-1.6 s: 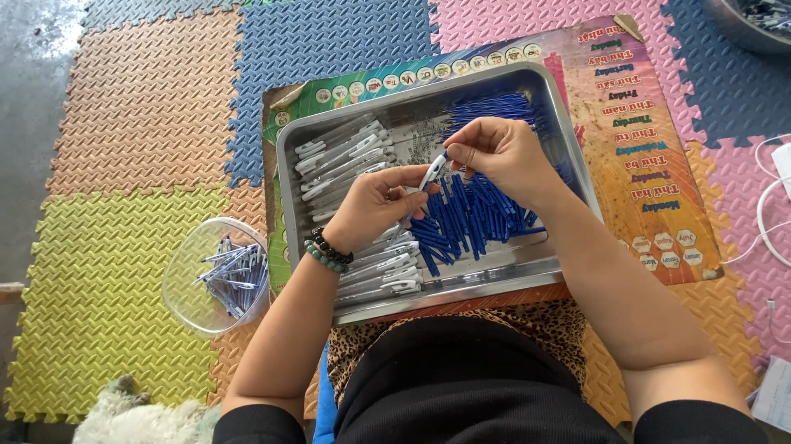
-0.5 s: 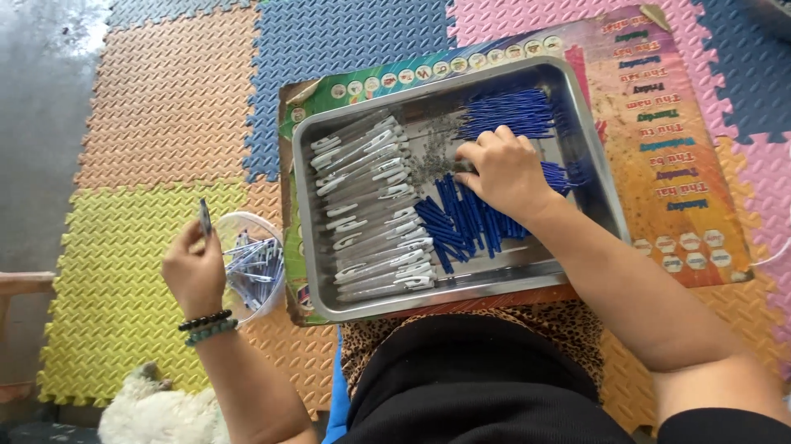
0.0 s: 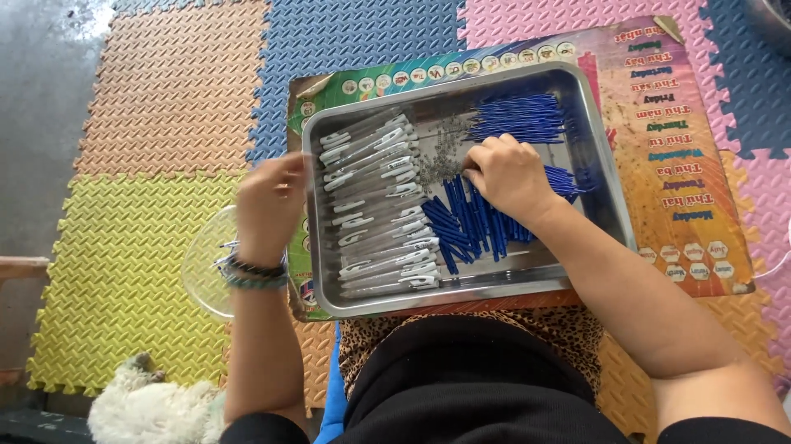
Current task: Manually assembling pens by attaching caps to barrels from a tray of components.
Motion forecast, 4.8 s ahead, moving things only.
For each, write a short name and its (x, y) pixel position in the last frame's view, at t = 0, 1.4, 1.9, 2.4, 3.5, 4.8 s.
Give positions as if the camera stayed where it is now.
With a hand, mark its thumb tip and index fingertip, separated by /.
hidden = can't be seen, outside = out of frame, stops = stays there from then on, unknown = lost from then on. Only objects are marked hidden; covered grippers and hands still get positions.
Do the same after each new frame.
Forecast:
clear pen barrel with white clip: hidden (431, 195) (431, 190) (418, 191) (429, 212) (431, 203)
left hand: (307, 169)/(306, 156) (435, 165)/(437, 144) (430, 160)/(436, 137) (412, 157)/(420, 130) (440, 183)/(450, 160) (436, 176)/(445, 152)
right hand: (467, 173)/(471, 169) (476, 148)/(475, 148) (462, 157)/(464, 141) (451, 174)/(453, 168) (456, 157)/(453, 156) (471, 142)/(470, 141)

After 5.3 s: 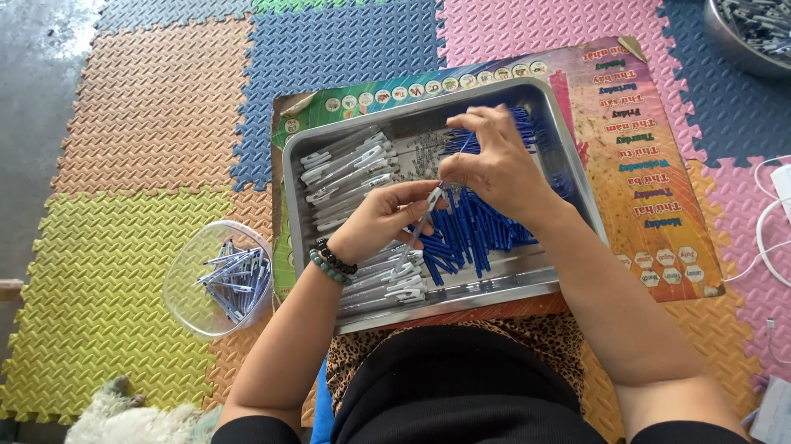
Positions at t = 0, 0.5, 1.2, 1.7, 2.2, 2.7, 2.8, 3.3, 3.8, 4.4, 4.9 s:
clear pen barrel with white clip: (420, 224) (415, 219) (411, 213) (409, 209) (408, 209) (415, 219) (416, 220) (415, 219) (414, 221) (424, 223) (420, 223)
blue plastic pen tube: hidden hidden hidden hidden hidden hidden hidden (454, 183) (454, 170) (446, 174) (439, 175)
left hand: (427, 206)/(438, 185) (418, 195)/(424, 160) (411, 183)/(417, 157) (407, 181)/(412, 155) (407, 182)/(413, 156) (423, 196)/(430, 175) (424, 198)/(431, 176) (422, 199)/(426, 173) (422, 202)/(429, 179) (430, 208)/(440, 186) (427, 204)/(435, 183)
right hand: (439, 176)/(439, 170) (448, 152)/(442, 138) (462, 187)/(465, 184) (468, 174)/(469, 172) (473, 205)/(469, 194) (470, 206)/(469, 202) (464, 194)/(466, 192) (459, 187)/(459, 182) (452, 173)/(451, 170) (450, 161)/(451, 153) (439, 171)/(438, 170)

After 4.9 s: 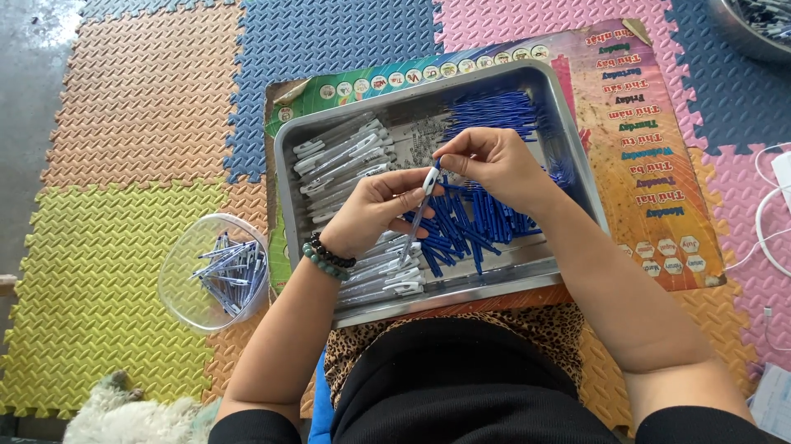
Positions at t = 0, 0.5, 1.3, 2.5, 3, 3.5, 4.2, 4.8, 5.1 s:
clear pen barrel with white clip: (418, 215) (417, 215) (180, 233) hidden hidden hidden hidden hidden hidden
clear pen barrel with white clip: hidden hidden hidden (413, 164) (424, 194) (432, 209) (419, 199) (406, 188) (410, 197)
left hand: (424, 195)/(433, 173) (424, 194)/(434, 172) (183, 239)/(175, 222) (397, 182)/(420, 157) (419, 168)/(413, 147) (445, 193)/(445, 172) (422, 177)/(425, 149) (407, 168)/(408, 146) (414, 177)/(415, 153)
right hand: (438, 160)/(436, 159) (436, 163)/(436, 166) (450, 172)/(454, 166) (458, 134)/(461, 119) (448, 141)/(449, 128) (439, 157)/(443, 148) (440, 164)/(439, 161) (483, 160)/(486, 153) (485, 163)/(491, 161)

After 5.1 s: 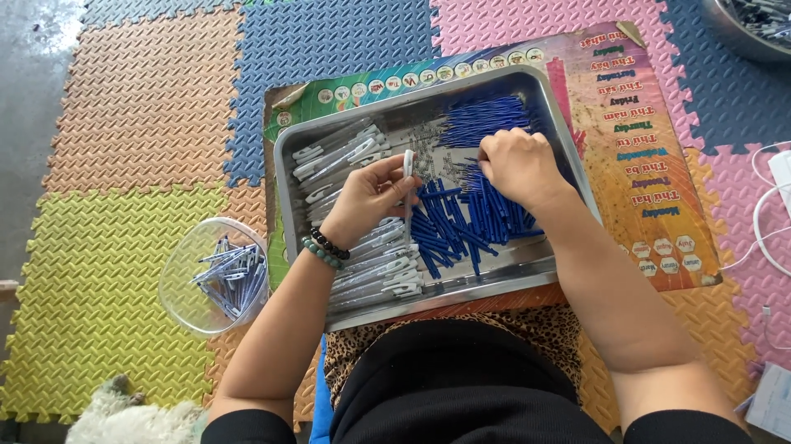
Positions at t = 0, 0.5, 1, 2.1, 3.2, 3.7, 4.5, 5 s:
clear pen barrel with white clip: (408, 199) (408, 202) (410, 209) (412, 208) (420, 213) (416, 204) (419, 183) (419, 182)
thin blue ink refill: hidden hidden (450, 149) (423, 166) hidden hidden hidden hidden
left hand: (412, 179)/(412, 155) (409, 187)/(413, 152) (414, 195)/(420, 157) (415, 203)/(422, 154) (425, 205)/(431, 169) (424, 200)/(429, 171) (418, 195)/(422, 178) (419, 197)/(422, 181)
right hand: (482, 165)/(489, 163) (485, 169)/(493, 170) (455, 154)/(444, 149) (450, 132)/(437, 104) (443, 143)/(450, 126) (447, 139)/(449, 134) (456, 128)/(451, 132) (446, 147)/(445, 150)

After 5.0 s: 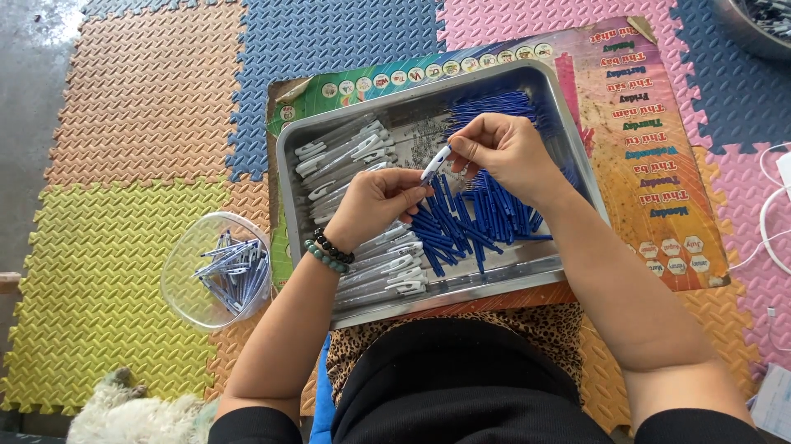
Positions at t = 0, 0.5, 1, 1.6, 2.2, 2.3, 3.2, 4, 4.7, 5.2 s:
clear pen barrel with white clip: (424, 178) (417, 167) (186, 215) (166, 233) hidden hidden hidden hidden hidden hidden
left hand: (423, 194)/(426, 177) (410, 185)/(415, 166) (199, 224)/(184, 215) (185, 240)/(131, 229) (360, 184)/(362, 175) (365, 176)/(365, 170) (433, 192)/(433, 169) (422, 178)/(423, 156) (423, 186)/(427, 156) (424, 195)/(432, 163)
right hand: (451, 142)/(451, 145) (455, 129)/(447, 129) (451, 176)/(455, 170) (452, 164)/(449, 154) (454, 154)/(452, 146) (454, 148)/(454, 142) (440, 148)/(445, 142) (492, 164)/(497, 164) (461, 138)/(460, 137) (444, 155)/(435, 159)

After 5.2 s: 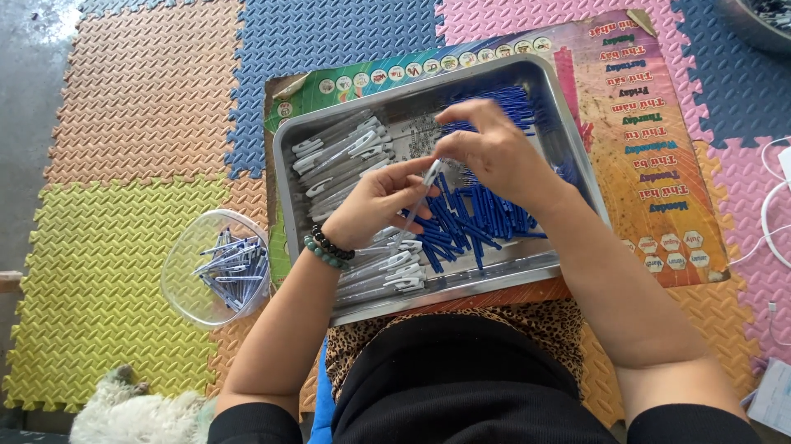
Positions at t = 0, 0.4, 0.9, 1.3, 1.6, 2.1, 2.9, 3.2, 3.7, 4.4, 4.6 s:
clear pen barrel with white clip: (420, 200) (407, 180) (411, 192) (419, 202) (436, 211) (435, 212) (432, 208) (429, 204) (208, 167) hidden hidden
blue plastic pen tube: hidden hidden (442, 135) (446, 143) (449, 149) (449, 150) (444, 159) (440, 154) hidden hidden hidden
left hand: (423, 191)/(431, 160) (403, 165)/(401, 117) (412, 176)/(413, 138) (424, 186)/(429, 149) (440, 197)/(446, 164) (439, 197)/(446, 170) (435, 194)/(444, 171) (431, 190)/(439, 167) (223, 179)/(203, 159) (349, 198)/(354, 181) (351, 203)/(355, 185)
right hand: (444, 152)/(435, 155) (427, 180)/(428, 179) (450, 135)/(444, 131) (453, 132)/(444, 134) (445, 134)/(448, 118) (450, 138)/(452, 126) (442, 155)/(443, 156) (439, 149)/(438, 151) (451, 170)/(455, 160) (450, 164)/(451, 161) (450, 163)/(450, 159)

